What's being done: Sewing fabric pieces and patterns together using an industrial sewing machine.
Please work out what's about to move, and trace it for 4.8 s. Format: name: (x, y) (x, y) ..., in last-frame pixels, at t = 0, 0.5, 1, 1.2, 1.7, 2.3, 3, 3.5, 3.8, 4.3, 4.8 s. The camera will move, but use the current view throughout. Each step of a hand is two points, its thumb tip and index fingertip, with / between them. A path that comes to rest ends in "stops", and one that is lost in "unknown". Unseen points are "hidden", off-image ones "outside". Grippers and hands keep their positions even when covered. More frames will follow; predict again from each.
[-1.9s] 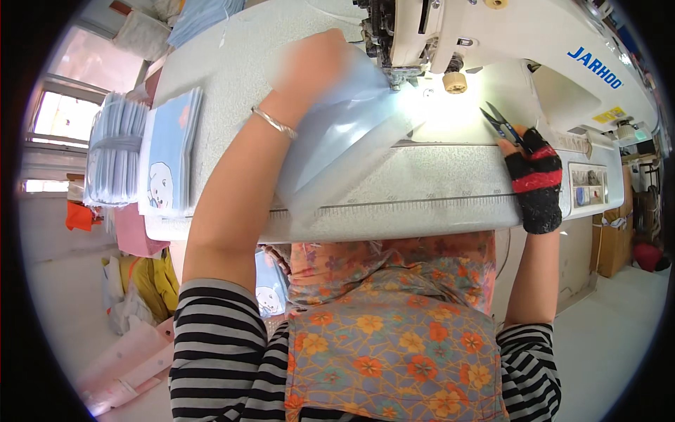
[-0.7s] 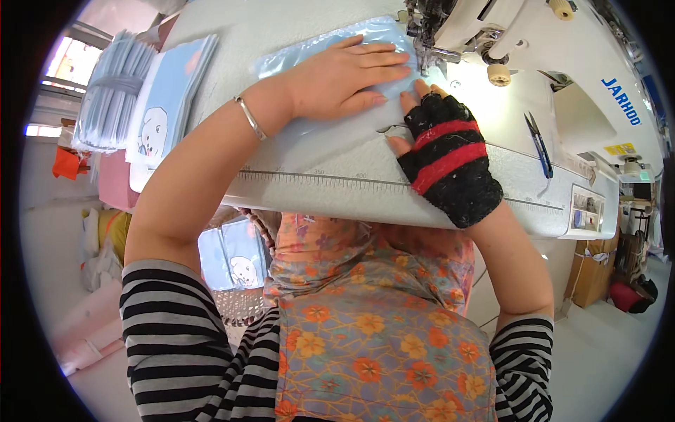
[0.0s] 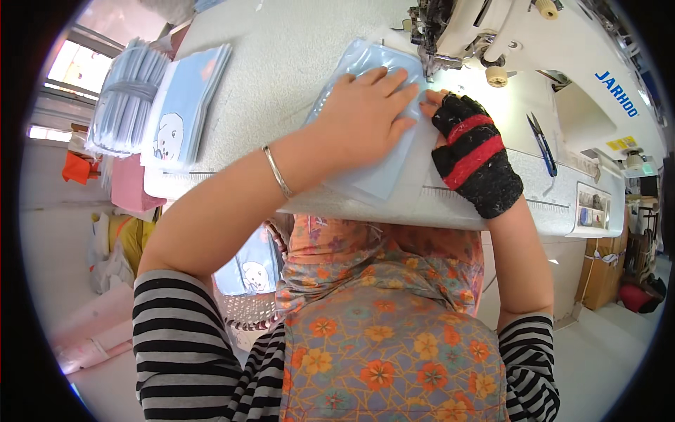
plain light-blue plastic panel: (369, 118) (382, 122) (378, 120) (380, 122) (379, 118) (380, 116) (380, 81) (379, 43) (381, 33) (371, 36) (348, 98)
left hand: (407, 120)/(412, 85) (410, 117)/(409, 76) (397, 103)/(388, 63) (381, 82)/(360, 48) (345, 42)/(339, 48) (407, 165)/(415, 116) (398, 144)/(419, 128) (393, 97)/(411, 85) (391, 90)/(411, 80) (400, 95)/(419, 81) (401, 119)/(413, 100)
right hand: (439, 137)/(426, 108) (451, 139)/(431, 115) (448, 143)/(432, 129) (449, 137)/(434, 127) (447, 135)/(437, 129) (441, 143)/(432, 122) (447, 140)/(431, 120) (442, 137)/(426, 109) (440, 134)/(426, 106) (443, 128)/(431, 108) (440, 127)/(424, 108)

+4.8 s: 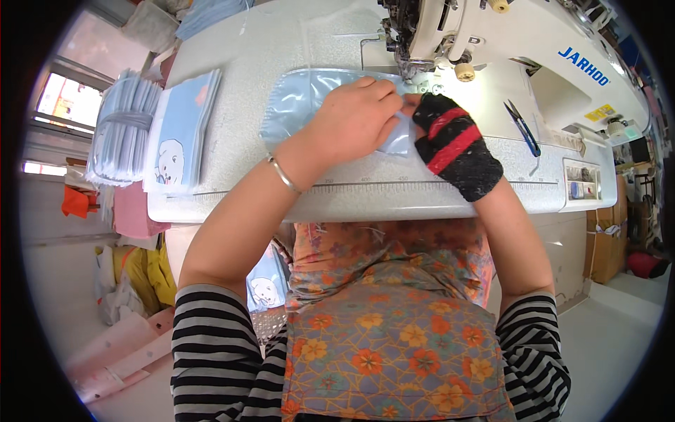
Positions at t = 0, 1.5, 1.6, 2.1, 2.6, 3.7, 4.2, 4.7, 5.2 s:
plain light-blue plastic panel: (335, 111) (337, 78) (334, 66) (329, 55) (303, 35) (228, 286) (222, 291) stops
left hand: (386, 124)/(396, 105) (387, 119)/(398, 104) (385, 108)/(396, 94) (362, 81)/(361, 66) (300, 62)/(304, 59) (237, 259)/(228, 253) (203, 131)/(193, 136) (198, 133)/(190, 142) (194, 135)/(189, 137)
right hand: (424, 127)/(407, 111) (432, 133)/(411, 109) (429, 127)/(411, 106) (433, 123)/(418, 111) (431, 115)/(416, 107) (456, 104)/(442, 94) (444, 115)/(427, 105) (333, 134)/(312, 107) (365, 146)/(344, 132)

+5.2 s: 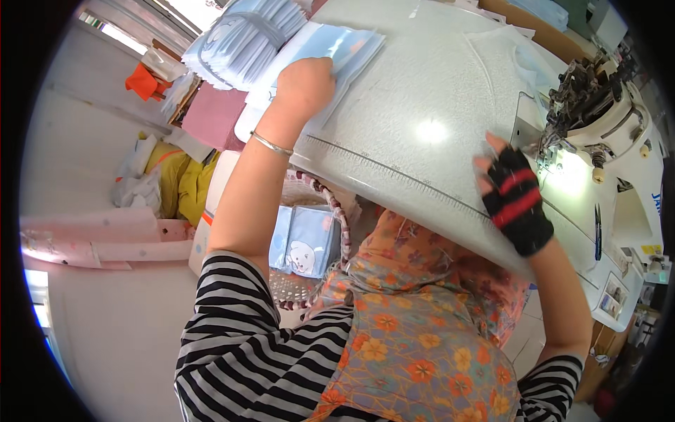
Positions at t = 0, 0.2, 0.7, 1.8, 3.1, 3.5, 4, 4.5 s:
light-blue panel with white cartoon print: (322, 69) (325, 67) (322, 68) (480, 199) (477, 205) (484, 204) (487, 192) (495, 180)
left hand: (331, 79)/(322, 77) (340, 84)/(330, 78) (330, 62)/(319, 65) (507, 193)/(511, 181) (507, 179)/(514, 170) (519, 185)/(533, 171) (525, 175)/(536, 163) (513, 213)/(529, 178)
right hand: (488, 180)/(480, 160) (503, 204)/(500, 185) (500, 200)/(498, 183) (519, 223)/(516, 202) (510, 210)/(507, 197) (542, 184)/(540, 170) (541, 197)/(536, 184) (532, 215)/(526, 194)

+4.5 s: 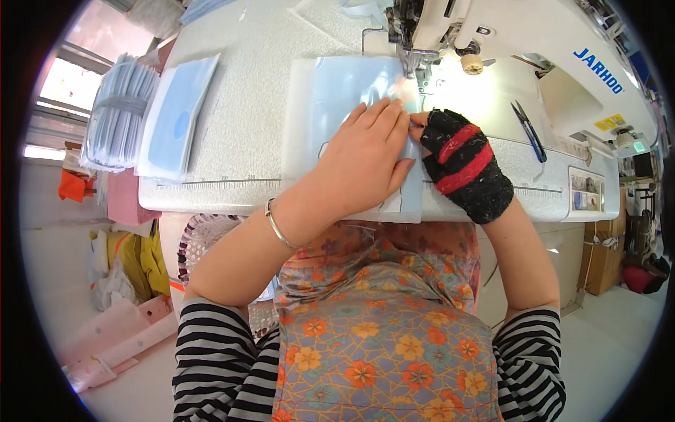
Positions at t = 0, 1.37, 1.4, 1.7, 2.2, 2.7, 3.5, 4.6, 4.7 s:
light-blue panel with white cartoon print: (359, 137) (344, 33) (345, 33) (325, 97) (326, 104) (329, 101) (332, 100) (330, 104) (341, 106)
translucent plastic edge trimmings: (343, 17) hidden hidden hidden hidden (292, 14) (312, 17) stops
left hand: (403, 159)/(404, 113) (370, 73)/(372, 67) (367, 71)/(366, 66) (383, 104)/(383, 90) (393, 120)/(393, 83) (263, 18)/(259, 19) (378, 122)/(397, 101) (375, 107)/(387, 86) (378, 113)/(387, 93)
right hand: (432, 149)/(411, 131) (426, 121)/(407, 102) (426, 120)/(408, 102) (428, 124)/(407, 103) (423, 137)/(407, 112) (435, 130)/(409, 106) (419, 136)/(406, 118) (418, 124)/(407, 98) (423, 119)/(413, 95)

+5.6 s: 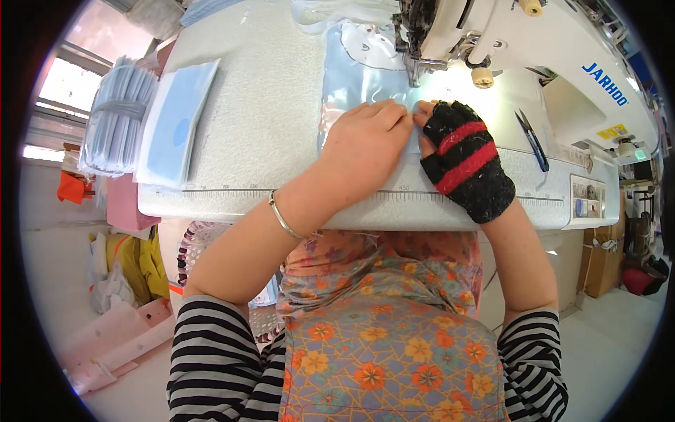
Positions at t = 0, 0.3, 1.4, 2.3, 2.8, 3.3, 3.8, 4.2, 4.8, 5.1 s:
light-blue panel with white cartoon print: (366, 90) (363, 61) (338, 93) (344, 119) (339, 80) (333, 45) (338, 21) outside (355, 27) (297, 73)
translucent plastic edge trimmings: (322, 15) (322, 15) (322, 15) (322, 15) (322, 15) (324, 4) outside outside hidden hidden
left hand: (398, 141)/(403, 125) (390, 122)/(399, 108) (386, 117)/(398, 87) (410, 132)/(404, 92) (387, 127)/(404, 102) (391, 84)/(397, 72) (340, 37)/(345, 30) outside (357, 38)/(354, 37) outside
right hand: (430, 138)/(418, 118) (425, 140)/(416, 115) (425, 121)/(426, 89) (437, 142)/(416, 116) (439, 138)/(417, 112) (438, 126)/(421, 108) (438, 127)/(422, 111) (435, 134)/(420, 116) (435, 131)/(419, 113) (425, 130)/(408, 115)

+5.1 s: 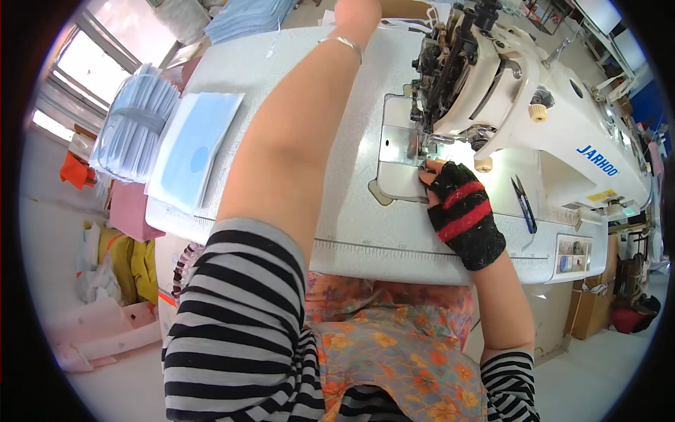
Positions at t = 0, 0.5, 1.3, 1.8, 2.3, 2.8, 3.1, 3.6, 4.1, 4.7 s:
light-blue panel with white cartoon print: (334, 119) (200, 242) (270, 312) stops
light-blue plastic panel with blue circle: (196, 150) (196, 150) (196, 150) (207, 134) (208, 141) (359, 219) (365, 226) (365, 220) (358, 223) (368, 225)
left hand: outside/(359, 2) (212, 288)/(212, 271) (225, 148)/(215, 136) (227, 146)/(219, 144) (212, 138)/(210, 136) (402, 229)/(397, 218) (404, 191)/(399, 183) (411, 157)/(407, 139) (403, 154)/(399, 149) (412, 196)/(423, 176)
right hand: (437, 190)/(424, 176) (453, 182)/(440, 166) (458, 180)/(446, 166) (454, 183)/(443, 170) (452, 183)/(442, 170) (433, 224)/(421, 206) (426, 233)/(414, 215) (407, 235)/(400, 214) (406, 236)/(399, 211) (442, 198)/(433, 179)

